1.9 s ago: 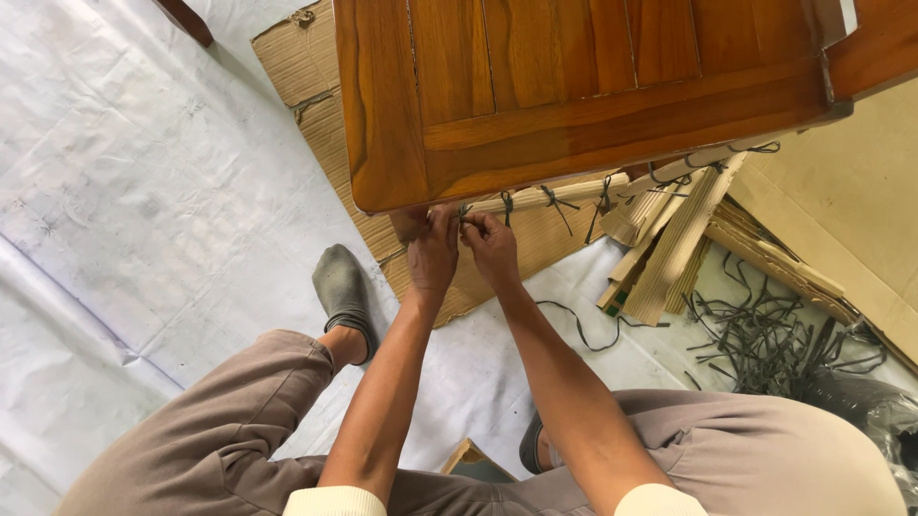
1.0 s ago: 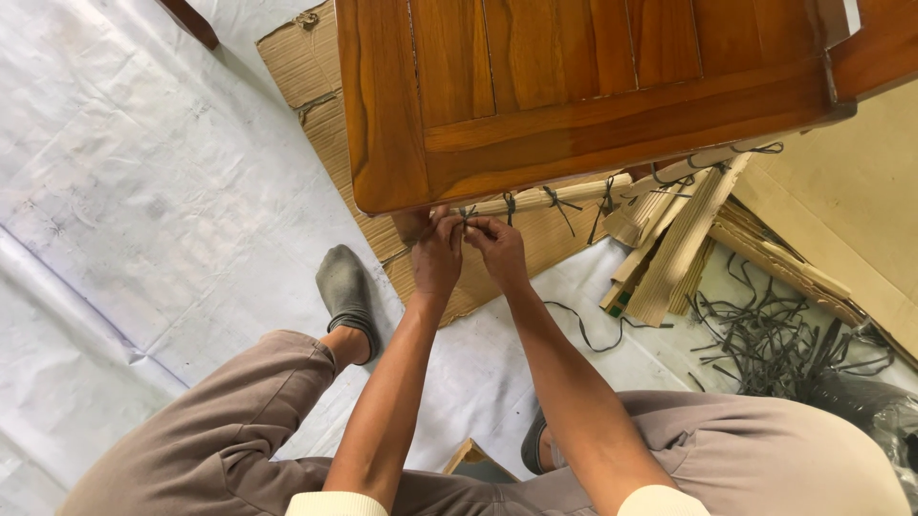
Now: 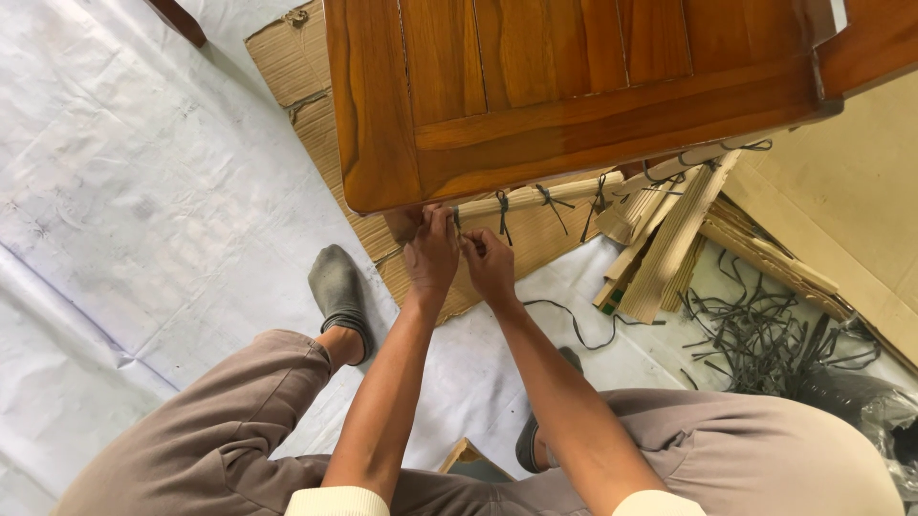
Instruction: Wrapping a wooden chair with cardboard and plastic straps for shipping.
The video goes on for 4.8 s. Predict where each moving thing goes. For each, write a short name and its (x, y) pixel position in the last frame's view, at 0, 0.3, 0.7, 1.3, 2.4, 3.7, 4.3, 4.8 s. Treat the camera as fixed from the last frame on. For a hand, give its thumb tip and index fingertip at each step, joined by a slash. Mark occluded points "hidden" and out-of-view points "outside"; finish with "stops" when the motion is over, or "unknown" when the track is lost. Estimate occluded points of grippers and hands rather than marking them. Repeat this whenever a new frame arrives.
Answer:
wooden chair: (565, 83) (565, 83) (565, 83) (578, 63) outside (530, 50) stops
black plastic strap: (458, 221) (456, 220) (455, 211) (505, 219) stops
left hand: (450, 218)/(447, 213) (451, 218)/(448, 212) (455, 222)/(454, 205) (398, 147)/(298, 117) (373, 58)/(373, 77) (505, 257)/(465, 244) (579, 303)/(565, 284) (574, 301)/(567, 274)
right hand: (462, 237)/(464, 238) (462, 240)/(463, 237) (503, 226)/(497, 235) (699, 133)/(732, 117) (640, 28)/(699, 33) (579, 225)/(574, 223) (612, 289)/(626, 273) (635, 281)/(655, 276)

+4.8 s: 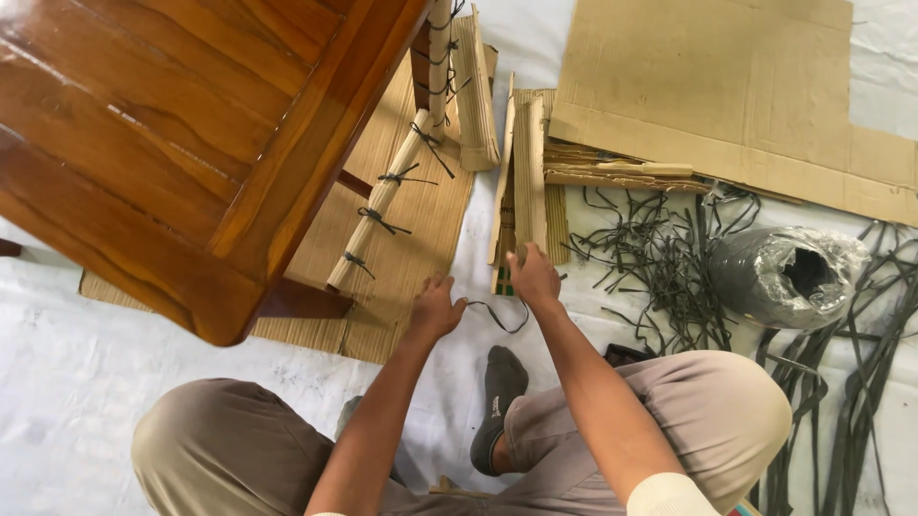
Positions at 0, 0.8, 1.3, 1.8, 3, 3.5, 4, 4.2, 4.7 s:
folded corrugated cardboard strip: (476, 97) (477, 100) (460, 149) (379, 275) (306, 326) (299, 328) (291, 331) (305, 332) (317, 319)
left hand: (466, 299)/(451, 278) (452, 317)/(446, 278) (445, 309)/(438, 279) (401, 343)/(372, 311) (325, 321)/(243, 312) (318, 318)/(245, 315) (298, 336)/(257, 309) (315, 337)/(245, 318) (410, 364)/(400, 348)
right hand: (506, 256)/(524, 242) (485, 173)/(493, 153) (476, 221)/(466, 204) (399, 314)/(390, 302) (293, 353)/(303, 297) (251, 396)/(270, 324) (258, 383)/(267, 326) (271, 387)/(294, 310) (338, 361)/(358, 292)

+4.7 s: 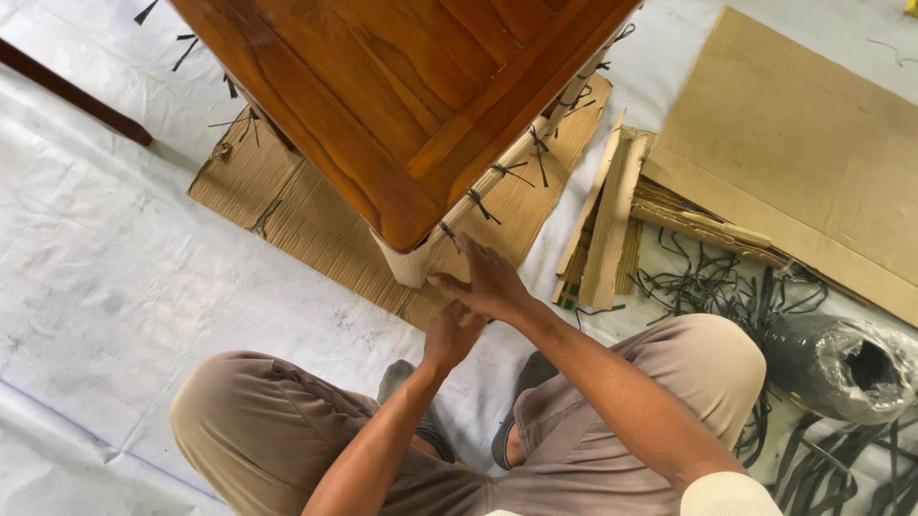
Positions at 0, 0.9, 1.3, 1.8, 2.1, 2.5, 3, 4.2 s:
black plastic strap: hidden hidden hidden (660, 287) (661, 288) (654, 283) (621, 263) (497, 273)
left hand: (483, 312)/(473, 299) (561, 327)/(561, 310) (556, 335)/(558, 315) (534, 352)/(539, 321) (532, 350)/(538, 322) (534, 347)/(540, 322) (560, 299)/(559, 290) (456, 283)/(461, 280)
right hand: (434, 283)/(463, 234) (608, 316)/(619, 312) (615, 324)/(633, 318) (631, 306)/(647, 298) (646, 305)/(656, 299) (635, 303)/(642, 298) (610, 274)/(612, 267) (533, 263)/(536, 262)

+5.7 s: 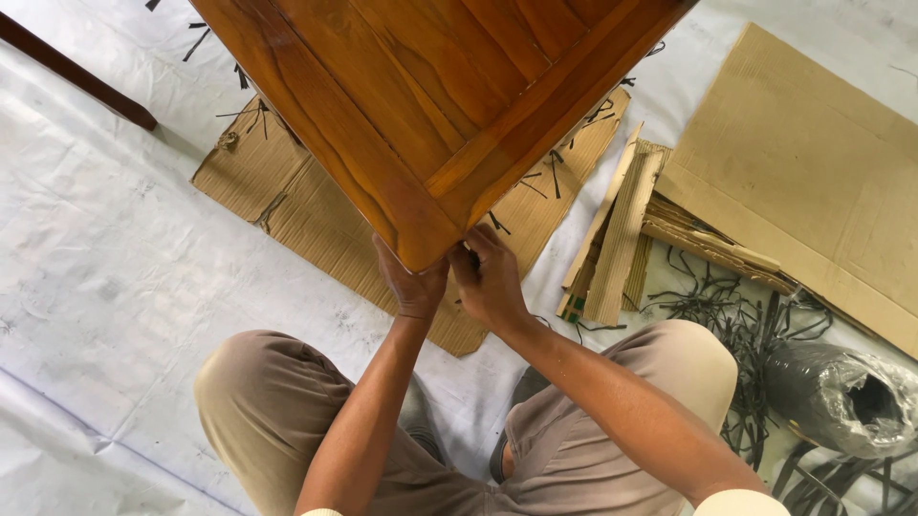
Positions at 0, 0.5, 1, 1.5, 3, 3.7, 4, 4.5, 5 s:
folded corrugated cardboard strip: (416, 272) (415, 267) (413, 273) (412, 279) (401, 255) stops
black plastic strap: hidden (441, 299) (421, 293) (365, 227) (419, 262) (420, 268) (420, 264) (421, 261) (418, 257)
left hand: (453, 237)/(397, 220) (443, 252)/(410, 219) (424, 269)/(422, 210) (386, 229)/(399, 221) (432, 284)/(431, 284) (437, 287)/(432, 286) (439, 283)/(434, 284) (445, 291)/(437, 288) (440, 291)/(422, 278)
right hand: (454, 248)/(452, 235) (417, 273)/(435, 234) (400, 271)/(415, 224) (407, 266)/(414, 229) (433, 255)/(442, 246) (446, 249)/(443, 253) (446, 254)/(451, 260) (442, 259)/(436, 252) (432, 260)/(427, 254)

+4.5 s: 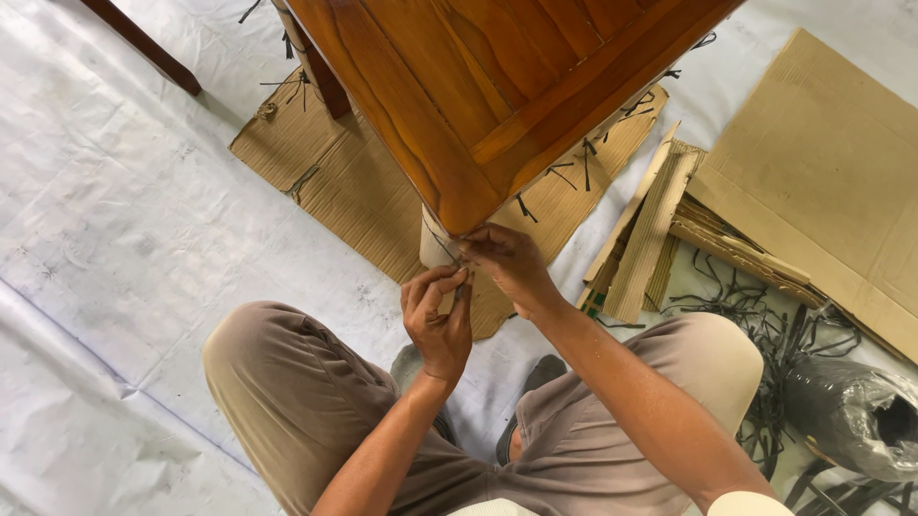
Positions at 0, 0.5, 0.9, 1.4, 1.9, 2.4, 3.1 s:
left hand: (468, 281)/(461, 277) (464, 280)/(447, 266) (444, 261)/(449, 259) (447, 264)/(446, 256) (428, 261)/(437, 258) (438, 250)/(444, 247) (444, 263)/(440, 246)
right hand: (466, 249)/(460, 242) (456, 249)/(452, 244) (460, 250)/(454, 249) (461, 262)/(462, 251) (451, 261)/(450, 248) (455, 257)/(455, 246) (460, 258)/(458, 248)

